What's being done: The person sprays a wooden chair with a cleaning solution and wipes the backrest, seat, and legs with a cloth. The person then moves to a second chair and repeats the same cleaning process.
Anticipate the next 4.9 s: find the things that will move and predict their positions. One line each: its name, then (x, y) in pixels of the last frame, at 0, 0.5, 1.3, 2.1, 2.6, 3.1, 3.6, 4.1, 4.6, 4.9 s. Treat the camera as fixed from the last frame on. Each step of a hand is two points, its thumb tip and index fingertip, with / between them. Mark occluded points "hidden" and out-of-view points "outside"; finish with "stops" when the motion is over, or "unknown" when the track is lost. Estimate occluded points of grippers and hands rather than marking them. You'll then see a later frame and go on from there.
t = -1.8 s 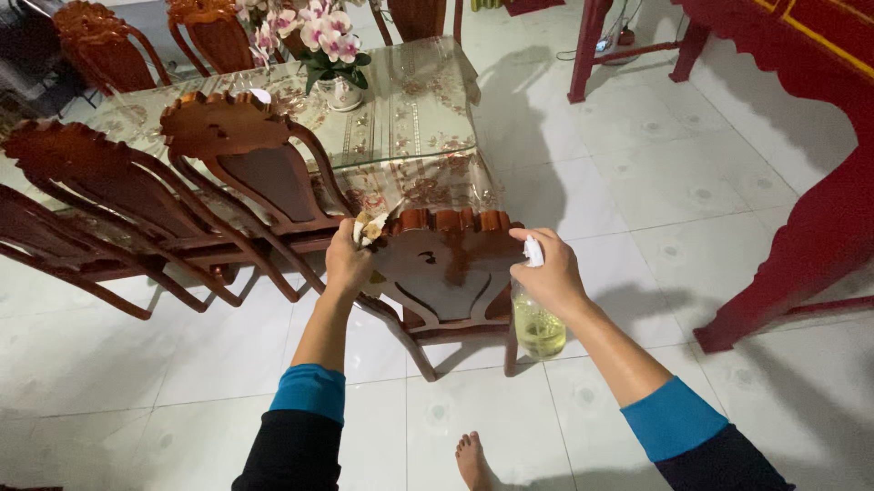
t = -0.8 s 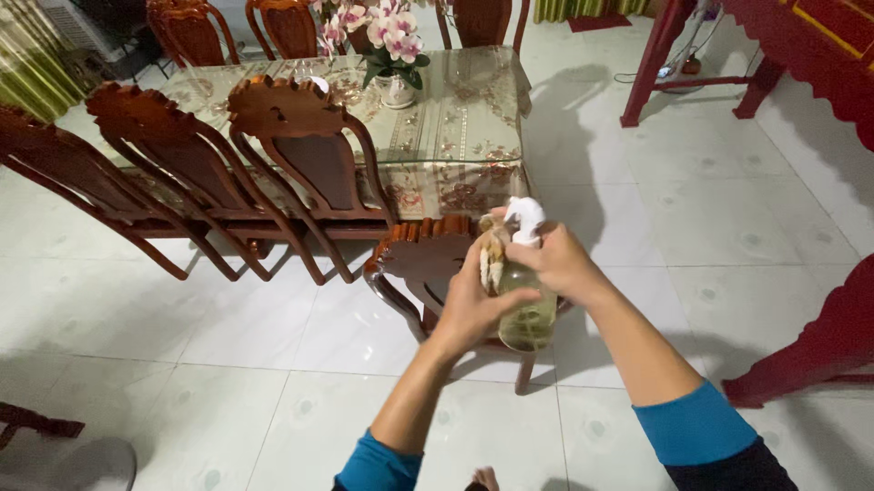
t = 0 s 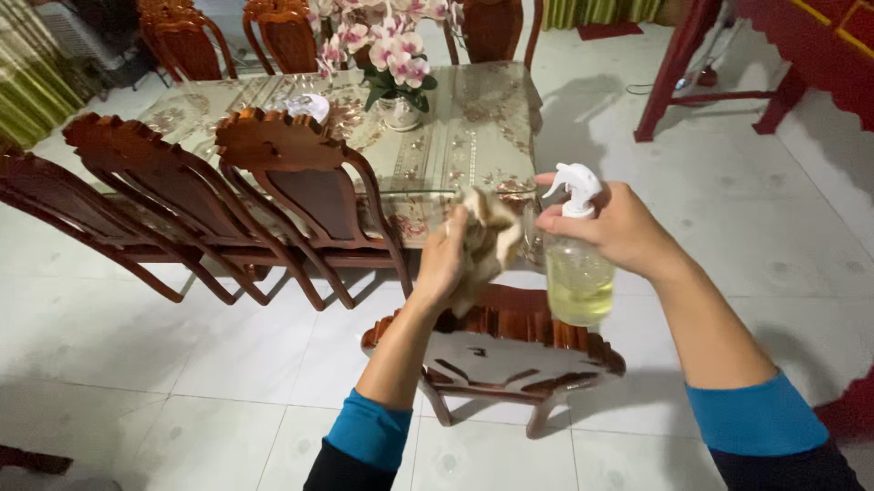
carved wooden chair: (492, 348) (492, 348) (478, 345) (469, 455) outside outside (448, 466) (452, 380) (447, 369) (447, 371)
clear spray bottle with white trigger: (578, 262) (504, 237) (485, 295) (461, 400) (450, 477) outside (427, 419) (453, 368) (453, 357) (455, 364)
beige and white cloth: (485, 243) (457, 212) (424, 304) (442, 473) outside outside (390, 436) (422, 363) (429, 344) (429, 353)
left hand: (461, 206)/(484, 223) (443, 179)/(452, 193) (409, 315)/(357, 324) outside outside outside outside (422, 433)/(379, 431) (424, 422)/(379, 405) (420, 419)/(381, 409)
right hand: (546, 225)/(537, 185) (475, 216)/(458, 196) (453, 304)/(425, 295) (447, 448)/(426, 450) outside outside (414, 439)/(397, 424) (443, 381)/(419, 359) (448, 363)/(428, 357) (454, 369)/(426, 362)

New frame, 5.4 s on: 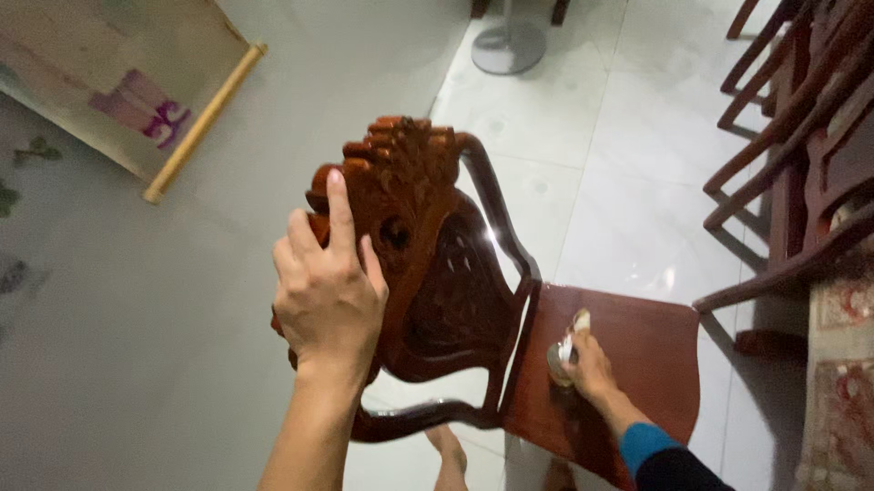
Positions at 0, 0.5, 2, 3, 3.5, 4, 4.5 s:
carved wooden chair: (489, 314) (490, 321) (526, 357) stops
clear spray bottle with white trigger: (561, 360) (557, 315) outside outside outside outside hidden
beige and white cloth: (579, 325) (583, 282) outside outside outside (486, 184) (566, 128)
left hand: (366, 246)/(336, 175) (375, 260)/(363, 171) outside outside outside (398, 213)/(379, 177) (491, 271)/(464, 172)
right hand: (554, 357)/(558, 327) (555, 312)/(571, 288) outside outside outside (469, 198)/(509, 128) (543, 155)/(559, 118)

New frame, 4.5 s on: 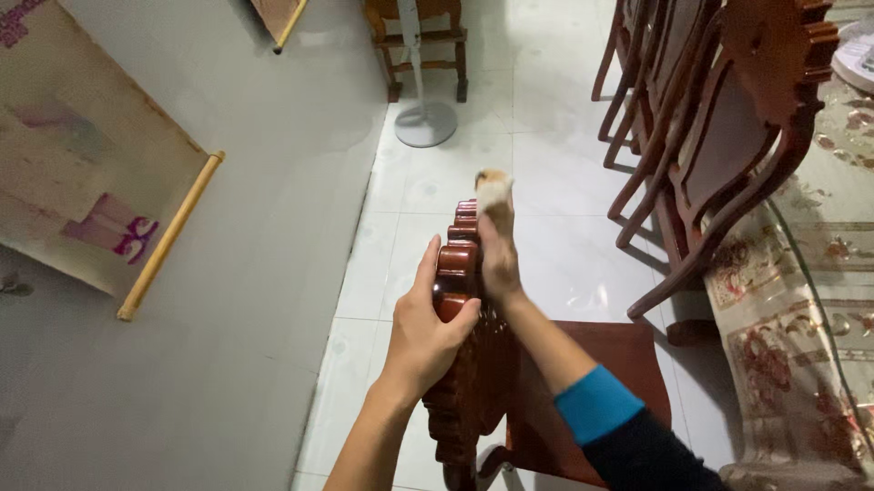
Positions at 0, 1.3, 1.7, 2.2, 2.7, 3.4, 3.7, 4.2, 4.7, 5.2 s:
carved wooden chair: (498, 375) (413, 352) (413, 361) (416, 351) (415, 349) (414, 349) (417, 354) (415, 359) (429, 359) (448, 356)
beige and white cloth: (494, 195) (360, 203) (318, 239) (299, 237) (286, 340) (264, 412) (286, 446) (323, 428) (358, 447) (414, 436)
left hand: (471, 304)/(435, 238) (287, 268)/(243, 297) (277, 279)/(230, 303) (280, 271)/(231, 293) (264, 307)/(229, 288) (214, 395)/(273, 373) (233, 420)/(281, 391) (271, 429)/(299, 404) (342, 441)/(332, 432) (395, 427)/(387, 421)
right hand: (484, 217)/(487, 188) (357, 212)/(353, 209) (321, 271)/(316, 240) (311, 276)/(305, 243) (298, 380)/(280, 360) (292, 392)/(255, 398) (316, 455)/(285, 453) (325, 461)/(327, 409) (366, 474)/(346, 432) (424, 460)/(413, 424)

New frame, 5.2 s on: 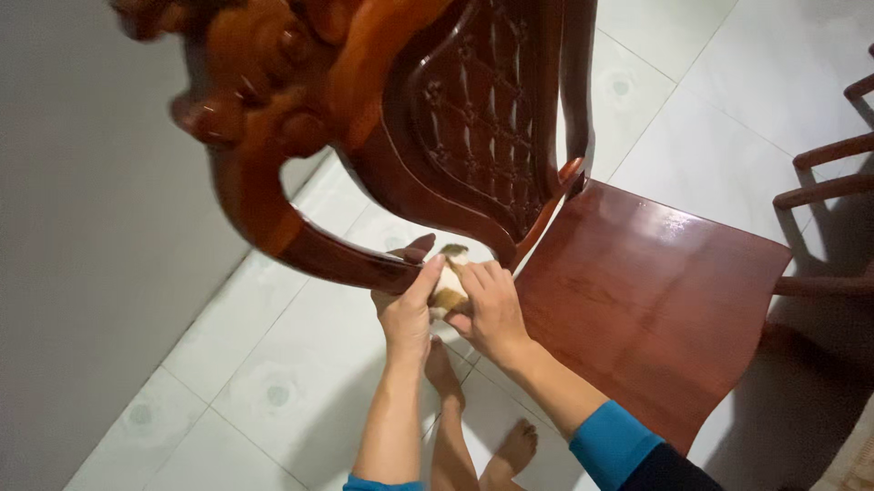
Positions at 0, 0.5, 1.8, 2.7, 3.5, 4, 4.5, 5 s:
beige and white cloth: (448, 282) (473, 308) (551, 223) (516, 269) (506, 292) (514, 355) (552, 392) (504, 340)
left hand: (437, 260)/(428, 247) (449, 278)/(451, 278) (448, 278)/(445, 279) (438, 273)/(423, 278) (457, 294)/(438, 295) (458, 292)/(443, 294) (461, 287)/(447, 291) (466, 284)/(450, 283)
right hand: (445, 315)/(455, 268) (485, 327)/(471, 300) (557, 233)/(554, 209) (537, 278)/(509, 267) (527, 292)/(504, 298) (543, 387)/(508, 363) (578, 420)/(541, 390) (514, 373)/(490, 340)

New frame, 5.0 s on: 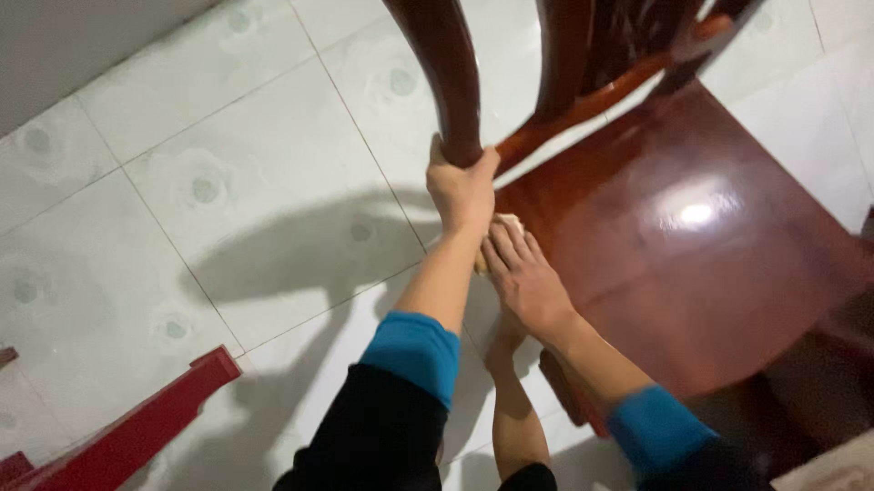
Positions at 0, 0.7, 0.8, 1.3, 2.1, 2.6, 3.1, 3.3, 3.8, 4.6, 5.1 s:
carved wooden chair: (608, 98) (604, 102) (603, 107) (584, 98) (589, 90) (595, 93) (587, 98) (584, 97) (590, 98) stops
beige and white cloth: (497, 237) (495, 218) (501, 243) (678, 210) (593, 167) (620, 105) (698, 117) (646, 138) (685, 103) (814, 200) (775, 253)
left hand: (488, 147)/(467, 139) (479, 144)/(453, 132) (474, 144)/(448, 129) (452, 136)/(411, 116) (455, 148)/(422, 140) (459, 152)/(432, 152) (452, 153)/(420, 147) (453, 155)/(420, 147) (459, 153)/(425, 145) (458, 135)/(423, 113) (460, 137)/(429, 119)
right hand: (490, 278)/(480, 230) (484, 253)/(480, 209) (498, 277)/(487, 232) (690, 246)/(679, 216) (598, 192)/(584, 152) (603, 124)/(608, 113) (675, 151)/(689, 113) (657, 164)/(644, 125) (663, 118)/(675, 103) (795, 226)/(804, 196) (782, 288)/(755, 261)

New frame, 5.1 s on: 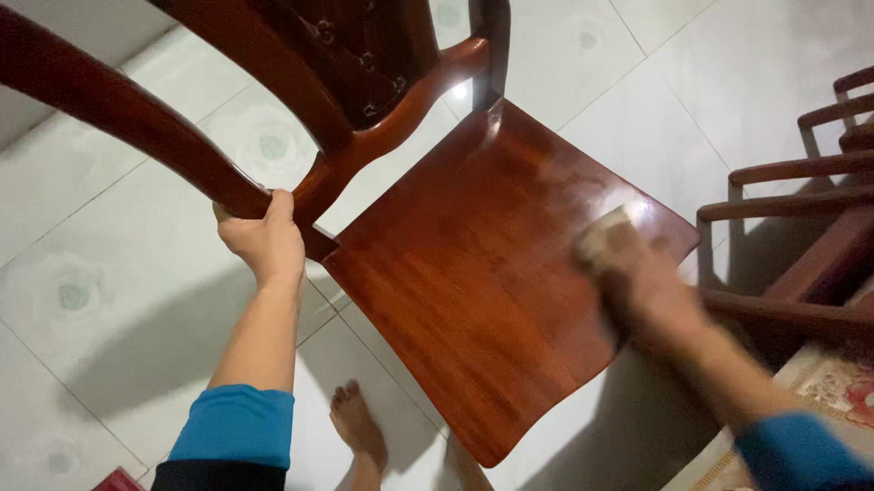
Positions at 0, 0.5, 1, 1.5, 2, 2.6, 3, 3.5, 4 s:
carved wooden chair: (396, 130) (394, 134) (400, 135) (410, 159) (408, 143) (405, 123) (379, 107) outside outside
beige and white cloth: (605, 237) (508, 311) (584, 288) (456, 353) (441, 382) (342, 231) (304, 230) outside outside
left hand: (281, 191)/(248, 180) (286, 191)/(253, 180) (283, 190)/(250, 176) (284, 191)/(252, 175) (291, 192)/(266, 190) (307, 193)/(286, 195) (227, 127)/(233, 134) outside outside
right hand: (617, 267)/(594, 248) (530, 348)/(505, 317) (573, 320)/(571, 282) (483, 379)/(442, 351) (471, 414)/(433, 384) (333, 241)/(329, 219) (297, 232)/(287, 231) outside unknown

